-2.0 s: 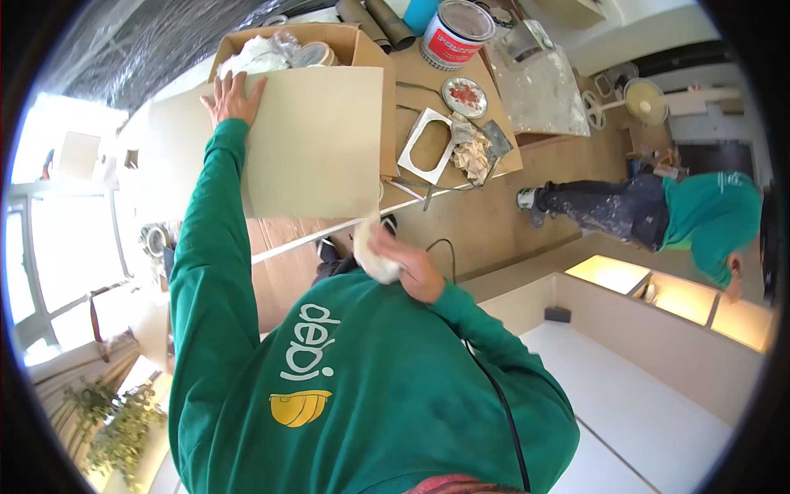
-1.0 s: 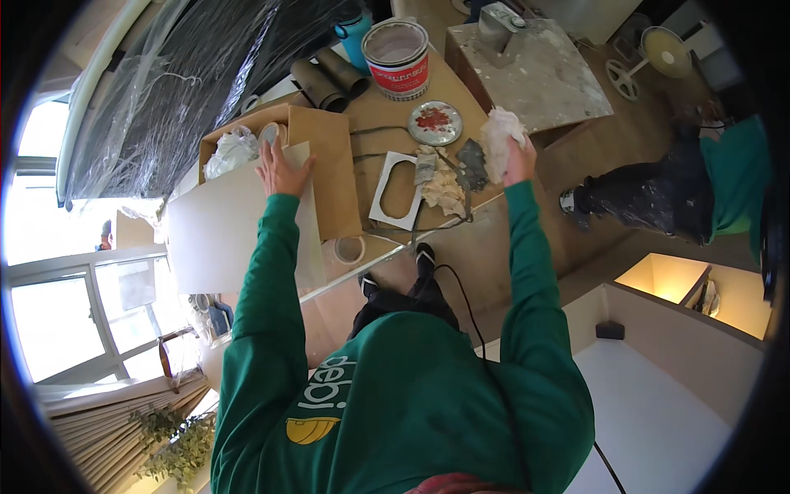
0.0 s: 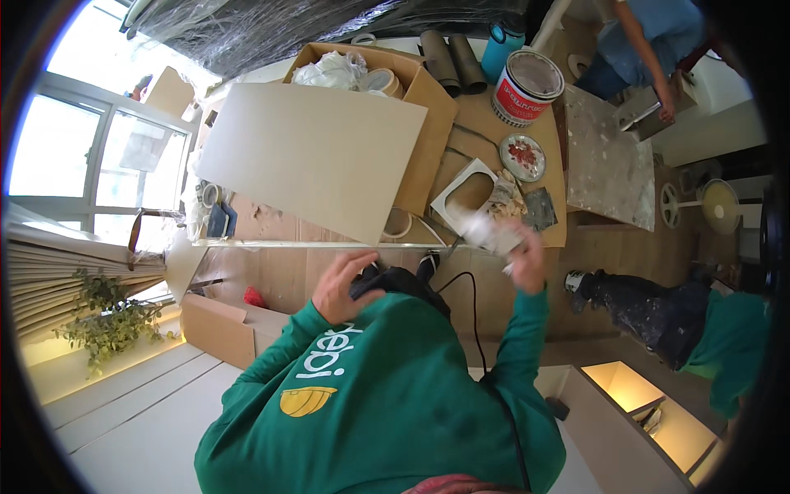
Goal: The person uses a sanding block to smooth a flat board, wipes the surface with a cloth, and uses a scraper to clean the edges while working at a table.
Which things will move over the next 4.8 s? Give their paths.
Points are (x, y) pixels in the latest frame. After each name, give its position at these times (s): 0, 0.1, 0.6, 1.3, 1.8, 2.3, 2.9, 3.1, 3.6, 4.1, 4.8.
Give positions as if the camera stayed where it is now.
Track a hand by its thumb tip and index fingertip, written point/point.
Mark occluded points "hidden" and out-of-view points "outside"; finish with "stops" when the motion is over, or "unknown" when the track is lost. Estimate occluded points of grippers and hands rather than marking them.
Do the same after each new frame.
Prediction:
crumpled white cloth: (484, 231) (415, 283) (313, 248) (304, 215) stops
gray sandpaper block: (538, 206) (538, 206) (538, 206) (548, 211) (487, 173) (416, 106) (479, 99) (483, 162) (426, 260) (427, 345) (406, 257)
left hand: (379, 294)/(373, 249) (385, 309)/(383, 262) (312, 239)/(312, 228) (329, 246)/(345, 239) (349, 218)/(348, 215) (349, 223)/(348, 216) (374, 233)/(381, 229) (393, 250)/(396, 247) (347, 241)/(352, 206) (397, 231)/(408, 215) (420, 172)/(430, 149)
right hand: (511, 245)/(500, 225) (451, 280)/(429, 266) (537, 242)/(543, 235) (548, 216)/(557, 218) (493, 185)/(493, 169) (423, 139)/(410, 117) (483, 124)/(474, 90) (485, 178)/(482, 144) (425, 278)/(437, 244) (421, 354)/(444, 334) (391, 266)/(423, 250)

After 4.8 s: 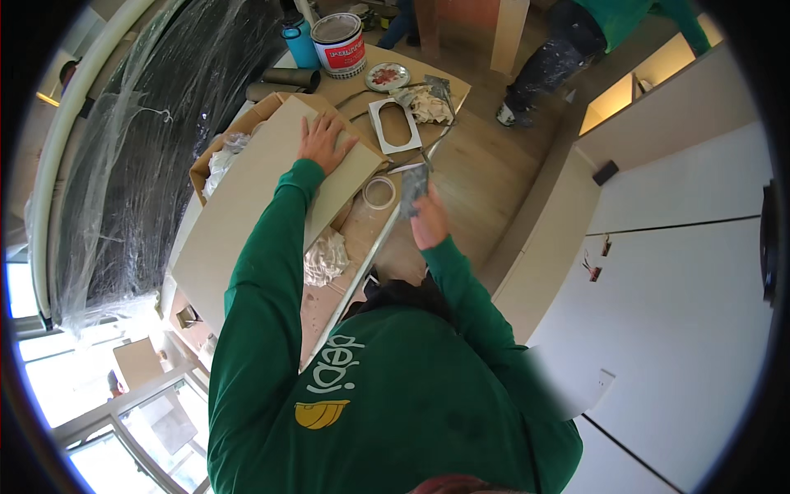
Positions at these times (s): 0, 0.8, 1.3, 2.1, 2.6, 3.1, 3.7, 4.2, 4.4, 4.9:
gray sandpaper block: (415, 189) (393, 173) (390, 164) (395, 192) (389, 172) (390, 173) (392, 169) (438, 216) (455, 246) (469, 236)
left hand: (354, 140)/(341, 125) (362, 138)/(348, 122) (363, 137)/(349, 121) (362, 138)/(349, 121) (359, 138)/(346, 123) (362, 138)/(349, 120) (359, 139)/(346, 122) (357, 145)/(346, 125) (374, 165)/(369, 148) (349, 131)/(342, 131)
right hand: (416, 202)/(417, 172) (385, 186)/(394, 156) (385, 179)/(388, 150) (400, 193)/(401, 173) (381, 181)/(387, 152) (383, 178)/(385, 150) (382, 183)/(390, 156) (437, 226)/(436, 208) (454, 254)/(452, 240) (468, 247)/(466, 227)

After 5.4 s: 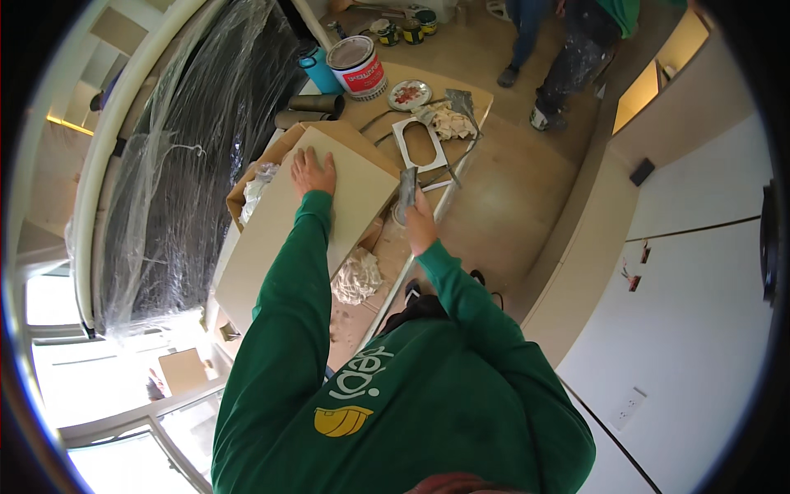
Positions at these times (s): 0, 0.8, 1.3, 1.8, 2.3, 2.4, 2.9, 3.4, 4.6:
gray sandpaper block: (407, 191) (418, 187) (424, 184) (420, 192) (419, 191) (419, 189) (417, 190) (414, 193) (406, 195)
right hand: (409, 207)/(406, 183) (419, 175)/(412, 166) (425, 179)/(423, 170) (418, 186)/(419, 176) (415, 185)/(420, 178) (417, 186)/(423, 180) (417, 186)/(417, 178) (410, 186)/(414, 175) (402, 186)/(404, 175)

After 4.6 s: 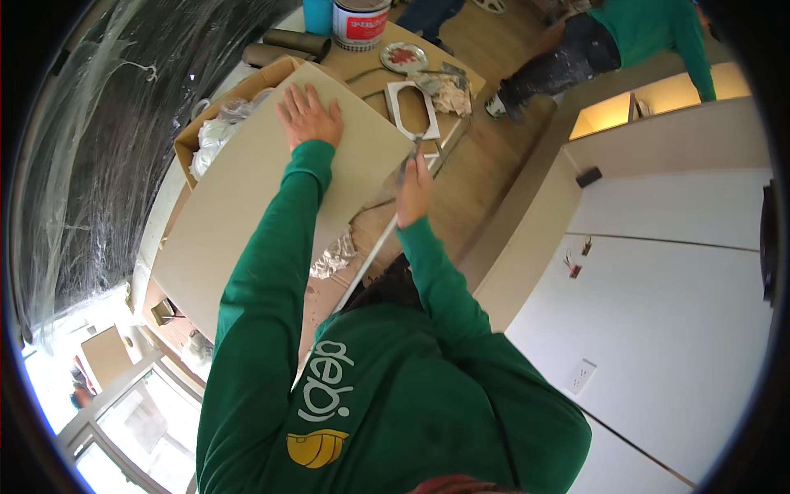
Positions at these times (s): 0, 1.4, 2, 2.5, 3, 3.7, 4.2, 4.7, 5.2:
gray sandpaper block: (409, 163) (557, 214) (554, 219) (494, 216) (470, 208) (394, 163) (410, 160) (417, 169) (413, 166)
left hand: (331, 99)/(304, 82) (388, 149)/(376, 141) (387, 146)/(376, 141) (480, 203)/(465, 187) (449, 220)/(460, 227) (347, 107)/(342, 91) (357, 109)/(348, 90) (362, 108)/(351, 86) (358, 106)/(345, 83)
right hand: (410, 153)/(407, 141) (564, 216)/(558, 208) (561, 221)/(554, 213) (508, 212)/(500, 205) (460, 228)/(475, 213) (406, 154)/(408, 151) (406, 164)/(416, 138) stops

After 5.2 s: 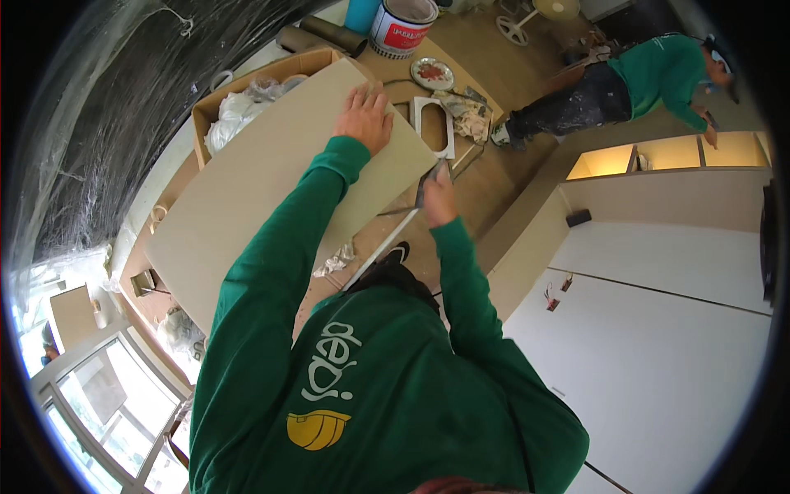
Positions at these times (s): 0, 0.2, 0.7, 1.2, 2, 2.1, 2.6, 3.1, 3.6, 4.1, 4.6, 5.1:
gray sandpaper block: (428, 183) (427, 185) (437, 180) (420, 171) (418, 164) (412, 168) (412, 168) (411, 168) (413, 173) (421, 177) (450, 216) (499, 274)
left hand: (390, 114)/(382, 89) (387, 115)/(380, 87) (386, 113)/(381, 95) (382, 114)/(379, 91) (379, 113)/(375, 93) (379, 115)/(375, 95) (387, 116)/(383, 95) (378, 115)/(373, 95) (383, 116)/(378, 94) (386, 115)/(380, 95) (390, 121)/(382, 96) (406, 159)/(398, 151)
right hand: (427, 182)/(432, 153) (426, 179)/(430, 151) (438, 183)/(439, 163) (422, 163)/(421, 155) (413, 173)/(427, 154) (411, 174)/(426, 155) (415, 170)/(433, 154) (408, 169)/(426, 154) (412, 178)/(428, 155) (421, 179)/(433, 153) (451, 223)/(455, 202) (500, 280)/(505, 265)

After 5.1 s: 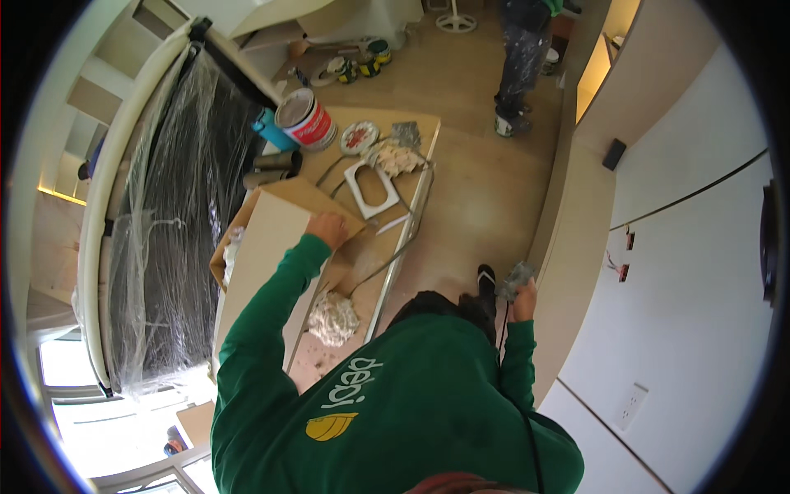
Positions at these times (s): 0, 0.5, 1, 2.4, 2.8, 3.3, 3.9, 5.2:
beige rectangular board: (262, 272) (262, 272) (262, 272) (262, 272) (262, 272) (269, 319) (231, 313) (289, 286)
gray sandpaper block: (516, 279) (570, 225) (535, 183) (434, 134) (327, 177) (297, 184) (338, 215) (406, 286)
left hand: (344, 231)/(337, 228) (341, 234)/(336, 234) (366, 242)/(346, 219) (253, 373)/(251, 391) (266, 393)/(269, 403) (293, 375)/(292, 376) (215, 360)/(209, 354) (228, 320)/(227, 313)
right hand: (518, 285)/(520, 266) (574, 233)/(572, 216) (541, 190)/(531, 170) (440, 139)/(433, 136) (338, 182)/(332, 181) (303, 181)/(306, 181) (345, 222)/(340, 217) (416, 284)/(406, 283)

